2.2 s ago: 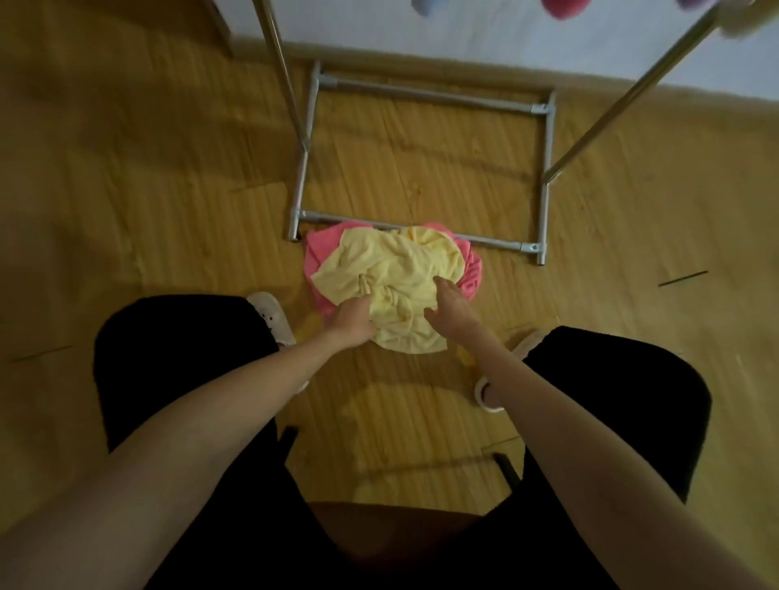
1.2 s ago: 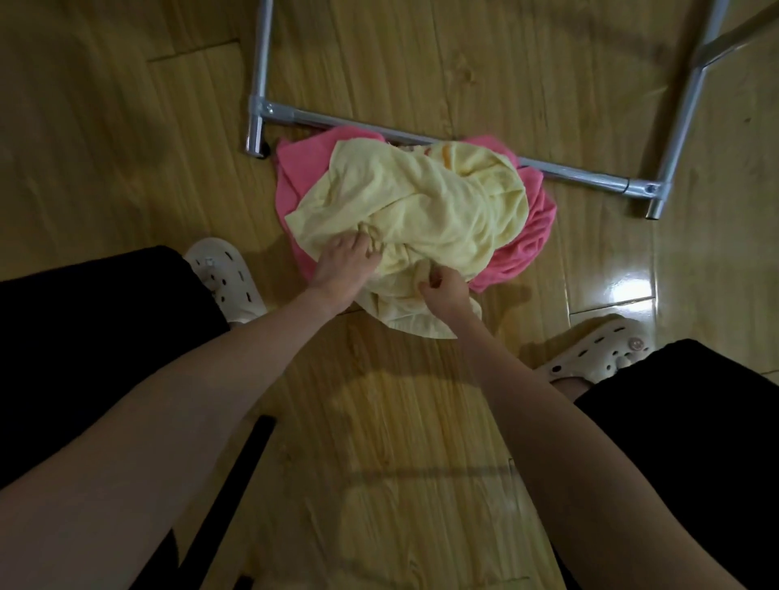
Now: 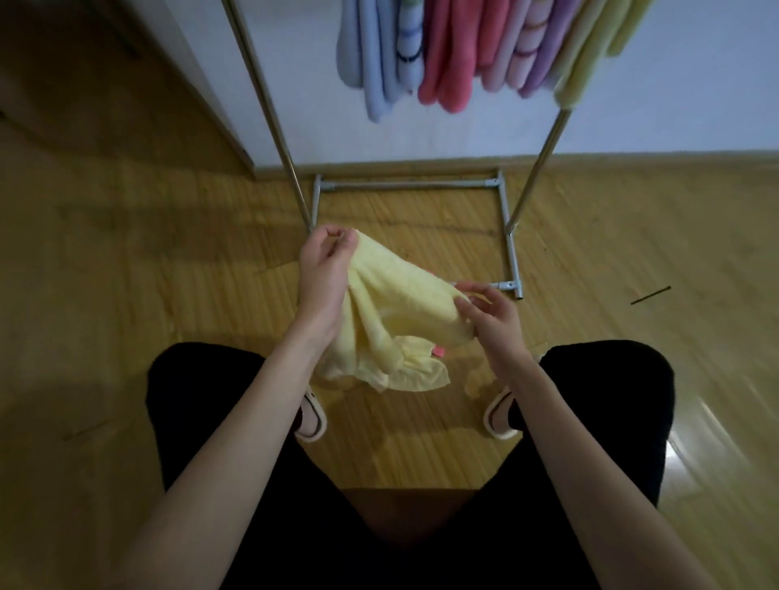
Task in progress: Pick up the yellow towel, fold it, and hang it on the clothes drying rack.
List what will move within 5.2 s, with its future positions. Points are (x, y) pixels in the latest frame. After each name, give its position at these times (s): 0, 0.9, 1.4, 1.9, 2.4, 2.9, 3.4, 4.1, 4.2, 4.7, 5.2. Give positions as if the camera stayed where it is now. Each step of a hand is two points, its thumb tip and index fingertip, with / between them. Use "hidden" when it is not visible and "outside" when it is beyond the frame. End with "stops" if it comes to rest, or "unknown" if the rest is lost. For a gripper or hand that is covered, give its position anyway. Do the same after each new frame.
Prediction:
plain yellow towel: (387, 298) (390, 290) (416, 272) (390, 284) (367, 283) (329, 290) (327, 290) (342, 313) (340, 310) (355, 307) (364, 301)
left hand: (354, 235)/(354, 239) (358, 136)/(359, 151) (338, 174)/(352, 181) (387, 327)/(376, 257) (286, 227)/(303, 248) (238, 162)/(271, 177) (211, 161)/(244, 164) (268, 158)/(285, 146) (275, 156)/(291, 143) (298, 126)/(310, 121) (227, 151)/(223, 154)
right hand: (455, 299)/(456, 290) (521, 274)/(524, 278) (475, 68)/(468, 56) (411, 108)/(401, 83) (485, 148)/(480, 117) (394, 244)/(387, 216) (412, 214)/(415, 221) (380, 321)/(370, 318) (364, 317)/(363, 312) (363, 242)/(392, 267) (441, 208)/(441, 207)

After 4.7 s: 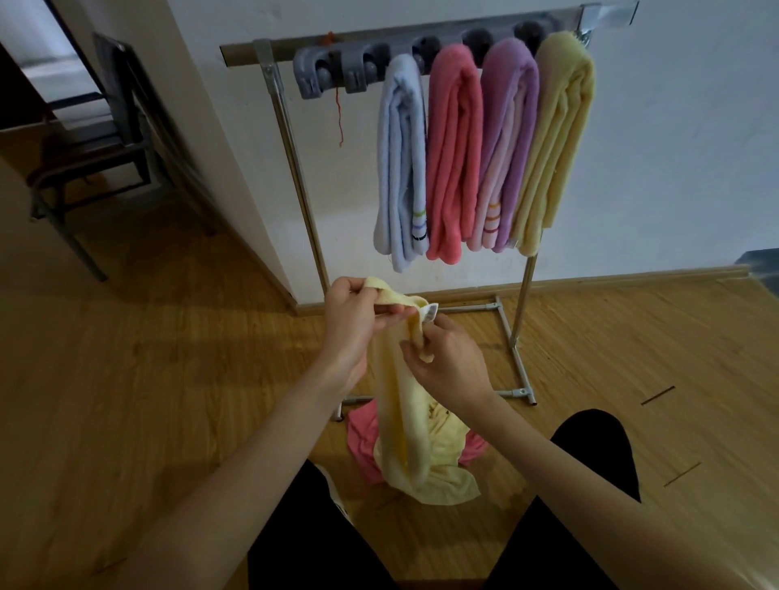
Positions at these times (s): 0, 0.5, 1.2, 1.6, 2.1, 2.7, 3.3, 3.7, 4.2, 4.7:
plain yellow towel: (399, 389) (405, 386) (427, 384) (435, 392) (432, 395) (431, 387) (424, 388) (421, 379) (419, 360) (428, 341)
left hand: (376, 286)/(382, 284) (338, 299)/(338, 300) (341, 274)/(348, 283) (411, 350)/(442, 296) (399, 375)/(451, 355) (426, 324)/(417, 327) (440, 287)/(422, 294) (438, 268)/(428, 271) (409, 355)/(388, 293) (421, 389)/(416, 386)
right hand: (405, 343)/(423, 356) (449, 321)/(448, 320) (482, 277)/(476, 267) (469, 279)/(465, 275) (444, 283)/(438, 280) (442, 276)/(446, 271) (440, 274)/(438, 270) (441, 284)/(438, 258) (431, 255)/(430, 232) (490, 234)/(492, 227)

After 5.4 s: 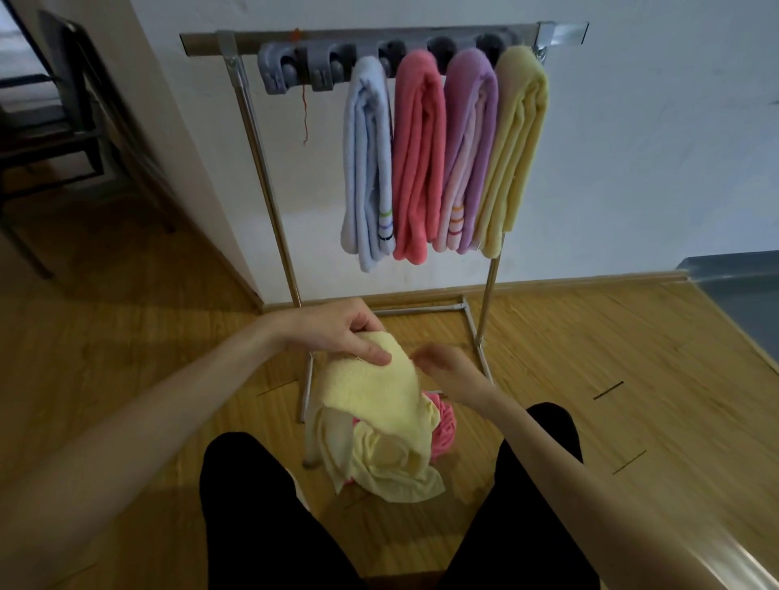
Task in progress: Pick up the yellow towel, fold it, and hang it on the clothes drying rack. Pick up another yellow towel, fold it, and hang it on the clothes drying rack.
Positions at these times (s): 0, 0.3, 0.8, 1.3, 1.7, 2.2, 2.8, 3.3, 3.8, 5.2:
plain yellow towel: (369, 392) (360, 393) (387, 350) (338, 276) (314, 149) (296, 135) (308, 160) (314, 154) (313, 176) hidden
left hand: (393, 356)/(392, 356) (389, 356)/(390, 358) (352, 353)/(356, 353) (307, 283)/(327, 282) (278, 156)/(300, 135) (263, 79)/(269, 37) (293, 123)/(310, 92) (326, 203)/(299, 169) (328, 234)/(317, 230) (371, 494)/(378, 480)
right hand: (424, 365)/(414, 365) (387, 374)/(385, 373) (461, 332)/(455, 327) (410, 291)/(388, 296) (368, 150)/(350, 145) (330, 83)/(326, 63) (347, 147)/(340, 124) (339, 183)/(352, 152) (344, 214)/(352, 214) (414, 493)/(406, 485)

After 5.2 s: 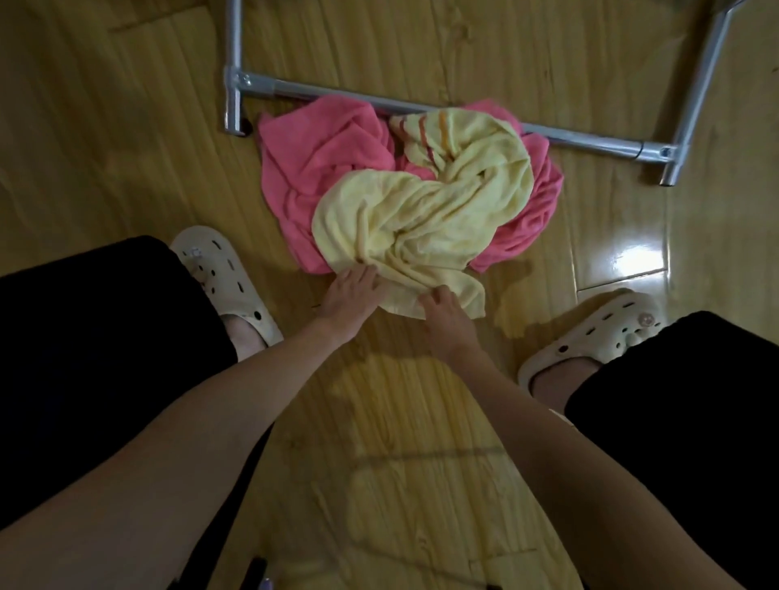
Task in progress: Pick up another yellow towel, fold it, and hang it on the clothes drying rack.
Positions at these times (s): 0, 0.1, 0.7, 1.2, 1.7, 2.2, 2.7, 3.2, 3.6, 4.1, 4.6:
yellow towel with orange stripes: (424, 213) (424, 213) (419, 216) (441, 339) hidden hidden hidden hidden hidden hidden hidden
left hand: (362, 304)/(378, 282) (362, 300)/(377, 284) (370, 260)/(362, 261) (437, 475)/(366, 454) unknown
right hand: (434, 322)/(424, 300) (433, 322)/(423, 299) (453, 300)/(449, 297) (667, 432)/(643, 440) unknown

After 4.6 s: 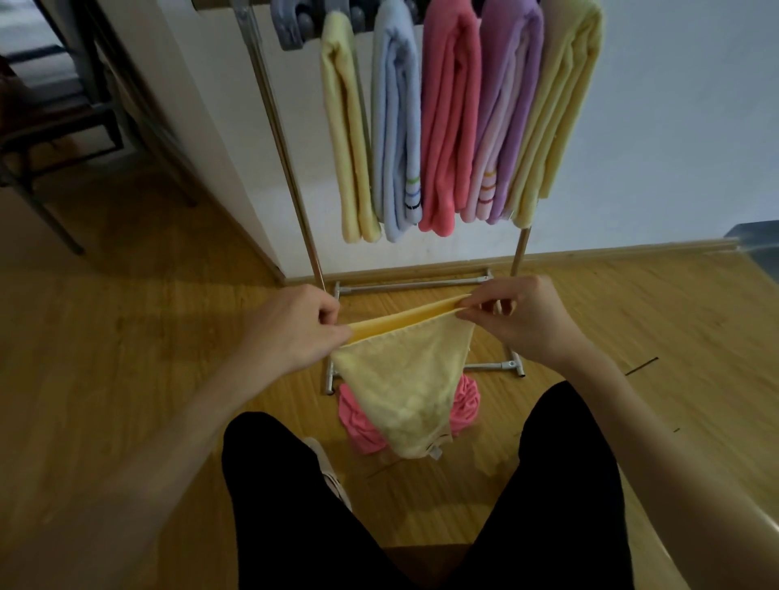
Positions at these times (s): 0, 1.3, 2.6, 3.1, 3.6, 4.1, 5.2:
yellow towel with orange stripes: (408, 371) (426, 397) (422, 380) (415, 383) (393, 355) (408, 303) (370, 348)
left hand: (345, 331)/(324, 338) (401, 386)/(424, 385) (432, 314)/(422, 312) (428, 296)/(416, 297) (382, 365)/(357, 300) (403, 374)/(398, 372) (386, 311)/(396, 311)
right hand: (459, 314)/(458, 308) (438, 304)/(433, 299) (448, 305)/(442, 293) (437, 309)/(436, 283) (410, 271)/(406, 248) (456, 194)/(458, 186) (392, 332)/(388, 337)

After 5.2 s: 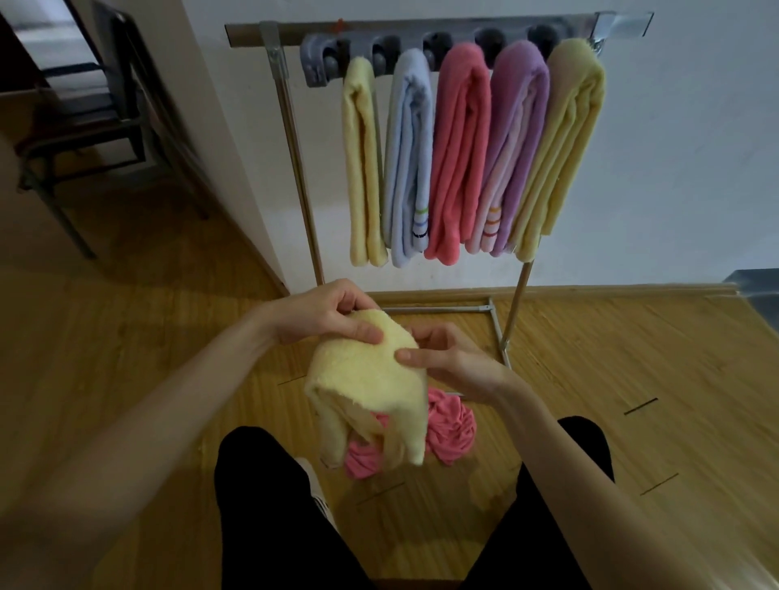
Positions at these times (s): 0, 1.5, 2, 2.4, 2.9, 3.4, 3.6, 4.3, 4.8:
yellow towel with orange stripes: (371, 371) (337, 111) (357, 144) (360, 159) (366, 156) (367, 157) (377, 155) (349, 159) (366, 150)
left hand: (389, 336)/(398, 336) (279, 50)/(306, 34) (316, 69)/(330, 54) (331, 108)/(342, 104) (354, 188)/(338, 168) (348, 211)/(344, 202) (375, 214)/(371, 200) (320, 196)/(316, 197) (358, 218)/(352, 216)
right hand: (394, 357)/(389, 361) (400, 59)/(381, 40) (372, 84)/(375, 64) (378, 116)/(379, 90) (382, 157)/(398, 128) (391, 181)/(391, 172) (402, 182)/(401, 183) (373, 196)/(377, 182) (389, 211)/(389, 207)

